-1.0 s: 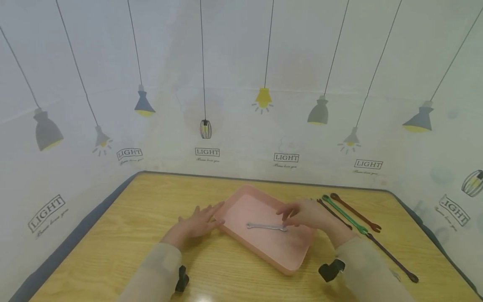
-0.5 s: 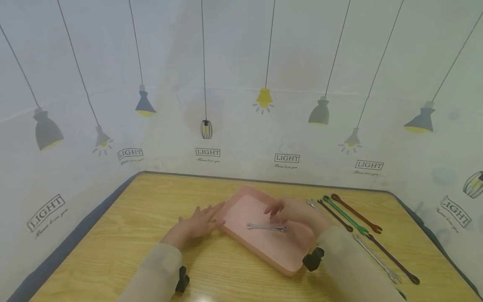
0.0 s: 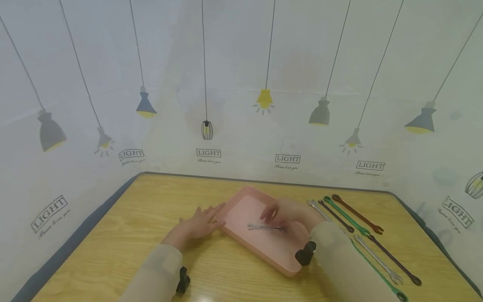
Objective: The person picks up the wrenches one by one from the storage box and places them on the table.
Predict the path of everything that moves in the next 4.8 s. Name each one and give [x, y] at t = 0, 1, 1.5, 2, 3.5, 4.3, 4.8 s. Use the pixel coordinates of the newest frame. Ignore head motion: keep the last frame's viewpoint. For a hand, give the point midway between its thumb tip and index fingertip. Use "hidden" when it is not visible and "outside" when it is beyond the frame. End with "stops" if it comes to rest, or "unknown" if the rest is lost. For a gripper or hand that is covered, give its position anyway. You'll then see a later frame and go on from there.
small silver wrench: [268, 228] [267, 228] [267, 229] [266, 229] [292, 222] [338, 226] hidden
right hand: [266, 219] [264, 223] [265, 225] [265, 226] [287, 218] [326, 221] unknown

